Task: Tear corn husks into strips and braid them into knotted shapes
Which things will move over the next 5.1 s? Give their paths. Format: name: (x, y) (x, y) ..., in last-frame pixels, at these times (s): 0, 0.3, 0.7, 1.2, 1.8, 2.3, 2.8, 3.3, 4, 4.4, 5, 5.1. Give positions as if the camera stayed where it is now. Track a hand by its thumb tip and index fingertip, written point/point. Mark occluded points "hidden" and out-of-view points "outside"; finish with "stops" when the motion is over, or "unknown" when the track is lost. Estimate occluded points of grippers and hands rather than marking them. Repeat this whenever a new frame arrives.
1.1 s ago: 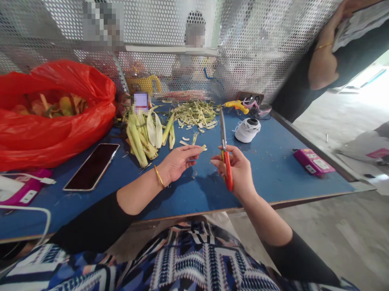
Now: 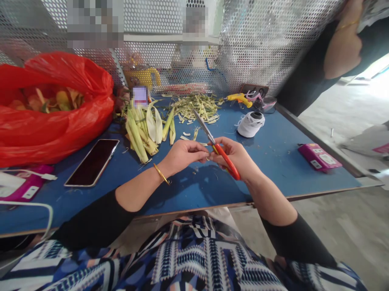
red and yellow handled scissors: (218, 148) (221, 149) (222, 148) (222, 159) (214, 157) (233, 149) (236, 151) stops
small corn husk strip: (207, 154) (210, 154) (210, 153) (198, 136) (193, 137) (202, 143) hidden hidden hidden hidden hidden hidden
left hand: (210, 155)/(209, 156) (211, 157)/(209, 156) (211, 157)/(209, 155) (200, 138)/(197, 138) (196, 139)/(195, 138) (198, 140)/(198, 141) (161, 144)/(163, 147) (151, 147)/(152, 152) (153, 133)/(151, 133) (185, 144)/(183, 145) (198, 145)/(193, 141) (197, 145)/(193, 141)
right hand: (207, 158)/(209, 146) (209, 158)/(209, 147) (208, 153)/(208, 146) (211, 169)/(217, 153) (207, 164)/(211, 154) (226, 154)/(233, 148) (184, 128)/(172, 117) (153, 131)/(151, 127) (160, 123)/(151, 123) (180, 144)/(176, 144) (225, 152)/(225, 156) (228, 151)/(227, 156)

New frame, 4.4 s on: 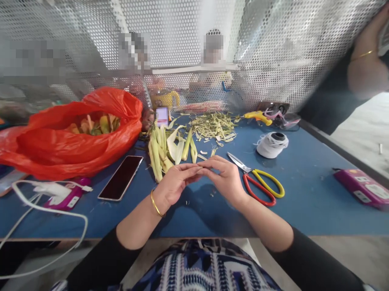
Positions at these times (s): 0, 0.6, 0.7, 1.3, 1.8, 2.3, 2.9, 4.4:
knotted corn husk strips: (213, 152) (214, 160) (214, 160) (221, 162) (217, 163) (217, 164) (219, 165) (223, 163)
left hand: (205, 168)/(201, 168) (216, 167)/(211, 162) (214, 165)/(210, 161) (214, 162)/(216, 163) (219, 158)/(219, 164) (221, 162)/(221, 165) (222, 166)/(224, 166) (225, 166)/(223, 165)
right hand: (199, 168)/(195, 167) (244, 175)/(244, 180) (247, 174)/(247, 179) (232, 159)/(235, 163) (220, 159)/(221, 162) (219, 162)/(219, 165) (218, 162)/(222, 165) (223, 160)/(227, 163)

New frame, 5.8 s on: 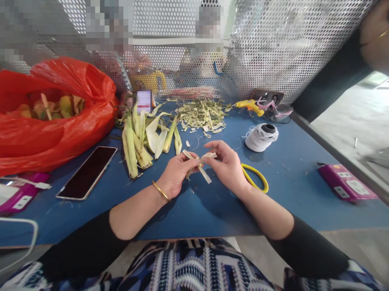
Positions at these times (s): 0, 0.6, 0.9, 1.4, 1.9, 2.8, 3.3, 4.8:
white thread spool: (261, 137) (261, 137) (261, 137) (261, 137) (261, 137) (261, 137) (261, 137) (243, 143)
left hand: (205, 160)/(198, 160) (206, 162)/(198, 160) (210, 165)/(202, 162) (205, 164)/(199, 164) (208, 166)/(204, 166) (207, 167)/(201, 166) (197, 164)/(202, 164) (199, 162)/(199, 164)
right hand: (204, 157)/(205, 149) (203, 163)/(198, 164) (207, 160)/(204, 168) (204, 164)/(195, 158) (206, 162)/(207, 170) (207, 162)/(203, 168) (201, 164)/(205, 171) (205, 175)/(203, 177)

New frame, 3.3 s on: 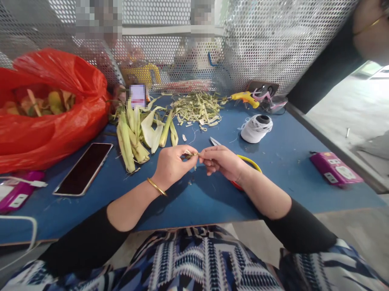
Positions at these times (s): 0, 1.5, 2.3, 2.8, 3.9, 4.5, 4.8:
red and yellow handled scissors: (243, 167) (243, 167) (243, 167) (234, 168) (238, 168) (244, 162) (248, 159)
knotted corn husk strips: (196, 155) (193, 158) (184, 150) (185, 149) (186, 151) stops
white thread spool: (257, 129) (237, 132) (235, 129) (242, 123) stops
left hand: (194, 156)/(199, 156) (196, 154)/(196, 155) (186, 147)/(185, 146) (186, 146)/(186, 146) (187, 149)/(188, 149) (189, 149)/(190, 150) (190, 149)/(190, 152)
right hand: (197, 155)/(201, 162) (202, 166)/(199, 168) (228, 124)/(240, 119) (243, 176)/(238, 161) (221, 148)/(225, 165) (237, 157)/(237, 154) (189, 157)/(185, 151)

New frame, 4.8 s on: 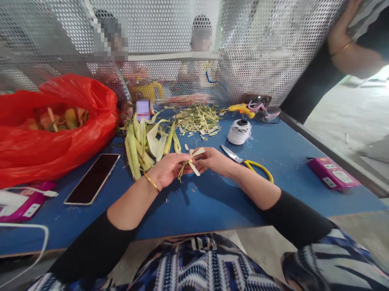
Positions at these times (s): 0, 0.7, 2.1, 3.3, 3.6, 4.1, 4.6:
knotted corn husk strips: (190, 159) (191, 163) (194, 162) (192, 157) (196, 165) stops
left hand: (192, 157)/(193, 160) (199, 160)/(192, 161) (196, 159)/(195, 159) (194, 155)/(193, 155) (202, 163)/(199, 163) (209, 167)/(204, 165) (203, 165)/(198, 164)
right hand: (191, 165)/(188, 159) (201, 158)/(200, 164) (198, 167)/(199, 175) (195, 160)/(198, 168) (202, 158)/(199, 163) (202, 156)/(203, 159) (201, 158)/(203, 163)

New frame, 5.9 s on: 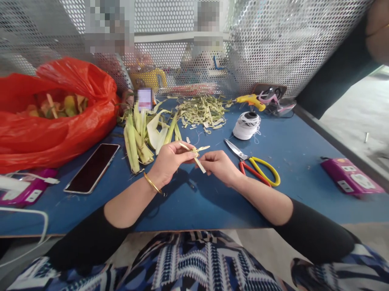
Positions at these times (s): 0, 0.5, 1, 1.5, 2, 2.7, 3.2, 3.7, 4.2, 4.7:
knotted corn husk strips: (196, 155) (199, 167) (201, 160) (197, 157) (202, 161) (196, 157) (201, 156) (200, 169) (194, 171) (194, 173)
left hand: (203, 155)/(195, 151) (205, 171)/(200, 166) (207, 162)/(200, 158) (196, 157)/(194, 155) (205, 163)/(201, 160) (196, 156)/(196, 157) (197, 163)/(197, 167) (196, 167)/(200, 169) (187, 166)/(188, 169) (192, 167)/(189, 170)
right hand: (198, 164)/(198, 169) (198, 157)/(198, 162) (198, 160)/(202, 159) (198, 161)/(201, 169) (198, 155)/(204, 161) (200, 155)/(206, 163) (203, 153)/(205, 159) (202, 160)/(203, 166) (198, 165)/(196, 171) (196, 169)/(197, 175)

